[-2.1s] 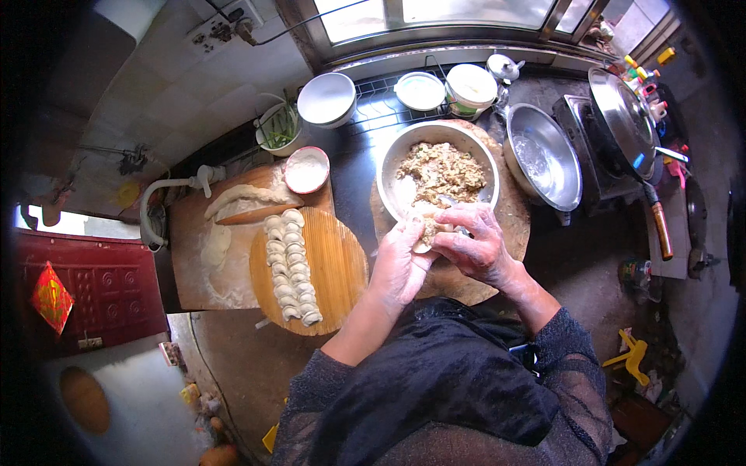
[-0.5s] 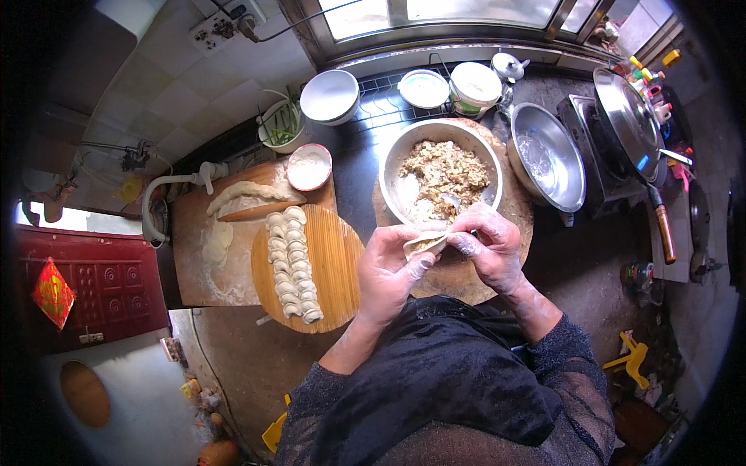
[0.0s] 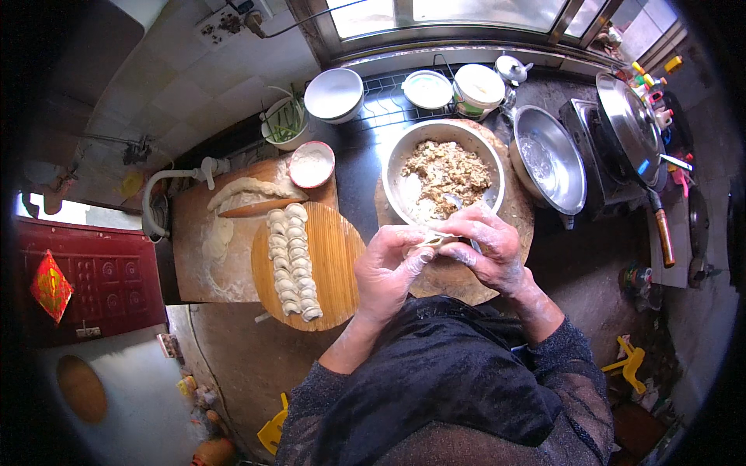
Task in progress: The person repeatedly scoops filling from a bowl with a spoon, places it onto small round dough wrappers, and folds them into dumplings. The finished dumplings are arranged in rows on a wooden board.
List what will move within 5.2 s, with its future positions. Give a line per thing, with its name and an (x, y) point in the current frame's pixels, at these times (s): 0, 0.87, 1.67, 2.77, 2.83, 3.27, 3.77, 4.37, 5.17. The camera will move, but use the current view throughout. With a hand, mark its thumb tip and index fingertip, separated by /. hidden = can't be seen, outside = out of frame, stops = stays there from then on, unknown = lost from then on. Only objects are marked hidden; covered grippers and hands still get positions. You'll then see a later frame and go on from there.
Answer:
dough wrapper dumpling: (434, 241) (428, 248) (432, 247) (323, 255) (321, 254) (272, 243) (261, 232) stops
left hand: (430, 257)/(422, 239) (442, 261)/(422, 215) (440, 263)/(420, 210) (335, 263)/(328, 238) (329, 266)/(324, 239) (279, 250)/(272, 237) (259, 237)/(255, 222) (219, 259)/(214, 247) (351, 237)/(366, 227)
right hand: (447, 240)/(449, 234) (443, 251)/(440, 232) (437, 249)/(431, 239) (354, 258)/(368, 259) (347, 262)/(360, 260) (338, 271)/(348, 267) (461, 267)/(466, 267) (496, 206)/(496, 199) (481, 210)/(480, 201)

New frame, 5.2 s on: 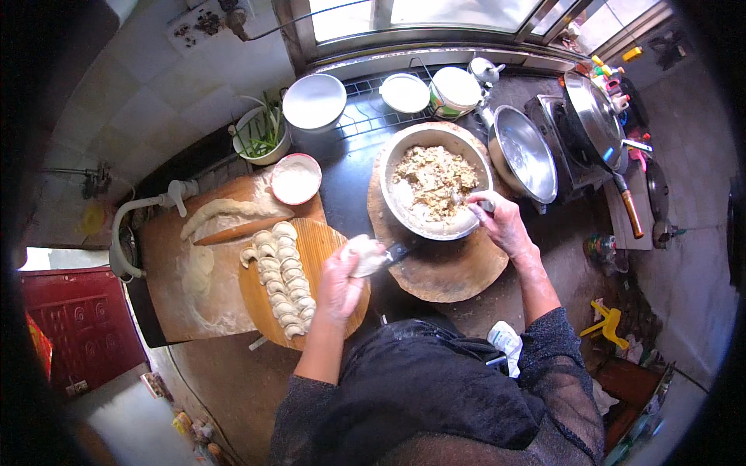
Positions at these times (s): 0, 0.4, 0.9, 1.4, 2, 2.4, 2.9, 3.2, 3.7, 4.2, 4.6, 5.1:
metal spoon: (469, 202) (472, 206) (454, 230) (451, 208) (454, 206) (441, 226) (440, 209) (427, 232) (440, 237) (436, 223) (436, 223) (426, 245)
dough wrapper dumpling: (368, 259) (394, 249) (395, 249) (388, 218) (381, 224) (380, 229) (370, 227) (390, 217) (392, 220) (373, 232) (373, 232) (386, 233)
left hand: (356, 251)/(366, 238) (386, 240)/(394, 228) (383, 239)/(395, 229) (365, 210)/(381, 196) (393, 220)/(382, 211) (367, 222)/(377, 212) (354, 220)/(364, 211) (374, 211)/(383, 197) (406, 218)/(388, 206) (358, 229)/(368, 217) (359, 228)/(368, 219) (375, 230)/(379, 217)
right hand: (474, 209)/(472, 201) (477, 216)/(472, 206) (457, 238)/(455, 233) (477, 215)/(465, 212) (470, 226)/(464, 218) (447, 235)/(441, 227) (466, 206)/(450, 208) (438, 261)/(430, 247) (453, 258)/(444, 248) (442, 226)/(435, 220) (441, 229)/(433, 221) (446, 269)/(430, 253)

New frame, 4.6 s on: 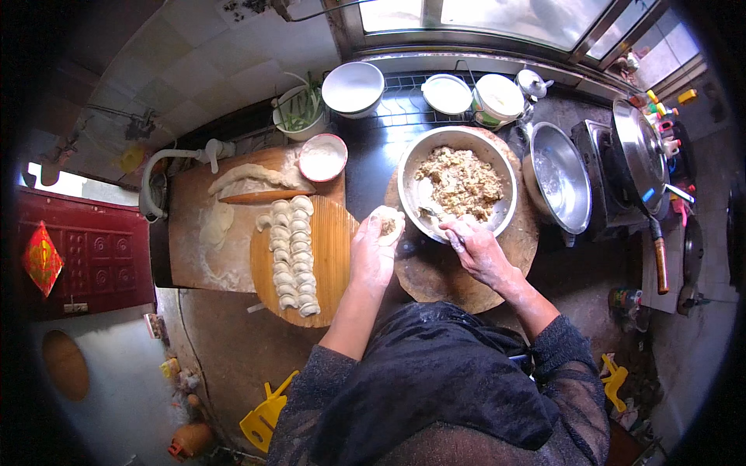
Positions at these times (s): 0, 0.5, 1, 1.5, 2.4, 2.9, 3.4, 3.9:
metal spoon: (443, 225) (421, 242) (456, 234) (485, 220) (490, 195) stops
dough wrapper dumpling: (386, 224) (395, 226) (406, 229) (412, 233) (436, 242) (441, 247) (437, 251) (432, 255)
left hand: (373, 217)/(384, 211) (384, 220)/(392, 209) (391, 219)/(401, 208) (401, 219)/(405, 214) (422, 229)/(431, 221) (448, 259)/(442, 232) (437, 261)/(431, 237) (437, 261)/(432, 241)
right hand: (451, 235)/(446, 225) (444, 276)/(429, 254) (487, 257)/(478, 243) (509, 224)/(502, 220) (451, 260)/(454, 246) (456, 249)/(463, 234) (457, 250)/(457, 239) (453, 249)/(455, 241)

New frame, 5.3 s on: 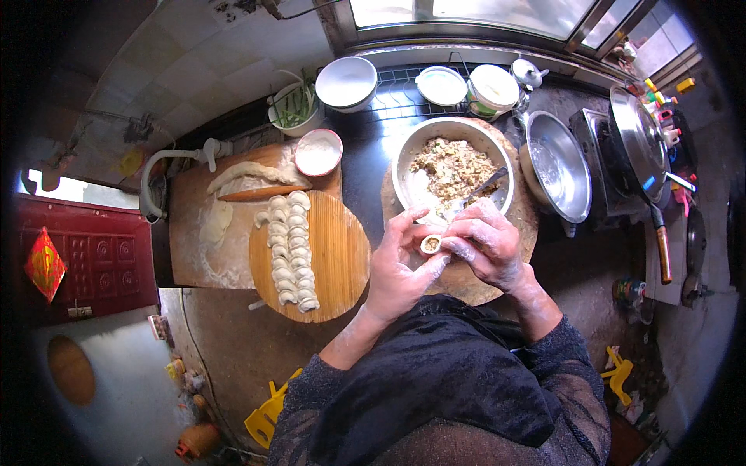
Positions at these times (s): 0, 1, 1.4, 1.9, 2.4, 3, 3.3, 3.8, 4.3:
dough wrapper dumpling: (431, 245) (427, 249) (427, 261) (360, 271) (300, 273) (262, 232) stops
left hand: (448, 257)/(422, 206) (441, 261)/(432, 214) (428, 257)/(423, 228) (360, 254)/(366, 242) (324, 278)/(325, 256) (274, 233)/(268, 221) (275, 232)/(271, 218) (230, 233)/(230, 220) (203, 239)/(201, 227)
right hand: (446, 247)/(444, 230) (437, 244)/(442, 240) (442, 252)/(440, 250) (390, 267)/(390, 270) (336, 276)/(353, 276) (364, 282)/(375, 281) (358, 285)/(369, 285) (370, 288)/(380, 287) (516, 211)/(515, 210)

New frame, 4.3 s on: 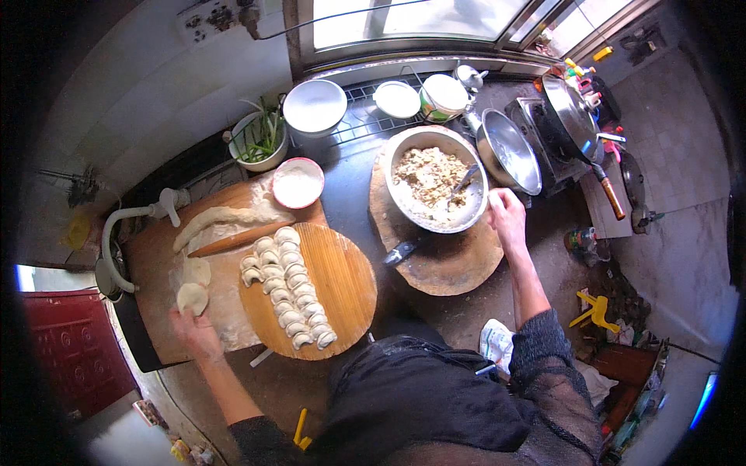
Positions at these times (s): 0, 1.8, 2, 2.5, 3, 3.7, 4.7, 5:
metal spoon: (463, 183) (464, 212) (470, 203) (458, 209) (475, 200) (497, 185) (490, 207) (505, 196)
dough wrapper dumpling: (192, 299) (396, 242) (392, 229) (385, 227) (394, 222) (412, 199) (413, 213) (410, 215)
left hand: (186, 307)/(178, 293) (386, 236)/(389, 223) (383, 223)/(385, 211) (370, 222)/(372, 208) (379, 216)/(383, 202) (400, 196)/(402, 181) (403, 206)/(402, 196) (395, 208)/(400, 198)
right hand: (489, 198)/(487, 197) (475, 209)/(466, 213) (485, 196)/(471, 199) (456, 214)/(448, 207) (487, 198)/(473, 200) (488, 221)/(485, 209) (471, 241)/(468, 229) (481, 224)/(479, 215)

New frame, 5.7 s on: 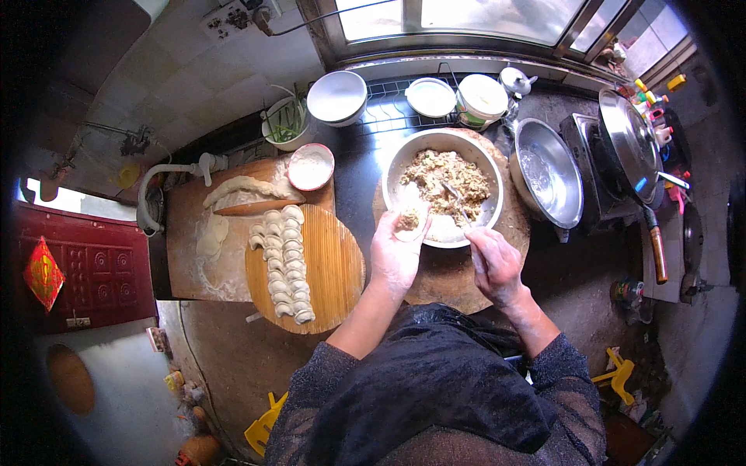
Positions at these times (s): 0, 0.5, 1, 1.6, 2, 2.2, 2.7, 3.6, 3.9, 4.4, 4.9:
metal spoon: (462, 209) (444, 221) stops
dough wrapper dumpling: (408, 220) (420, 225) (429, 228) (428, 234) (424, 237) (420, 240) (424, 245) (424, 249) (421, 251) (424, 248) (427, 253)
left hand: (398, 210)/(404, 203) (406, 213)/(418, 202) (413, 221)/(423, 203) (417, 227)/(425, 209) (438, 253)/(428, 222) (426, 250)/(416, 224) (423, 251)/(417, 232) (431, 262)/(422, 240) (433, 262)/(415, 229) (434, 260)/(409, 218) (439, 265)/(420, 220)
right hand: (470, 250)/(465, 233) (476, 248)/(468, 229) (444, 228)/(451, 212) (449, 250)/(448, 236) (443, 237)/(446, 221) (438, 250)/(437, 225) (438, 247)/(439, 238) (443, 246)/(441, 231) (444, 247)/(441, 232) (447, 251)/(445, 236) (441, 258)/(440, 242)

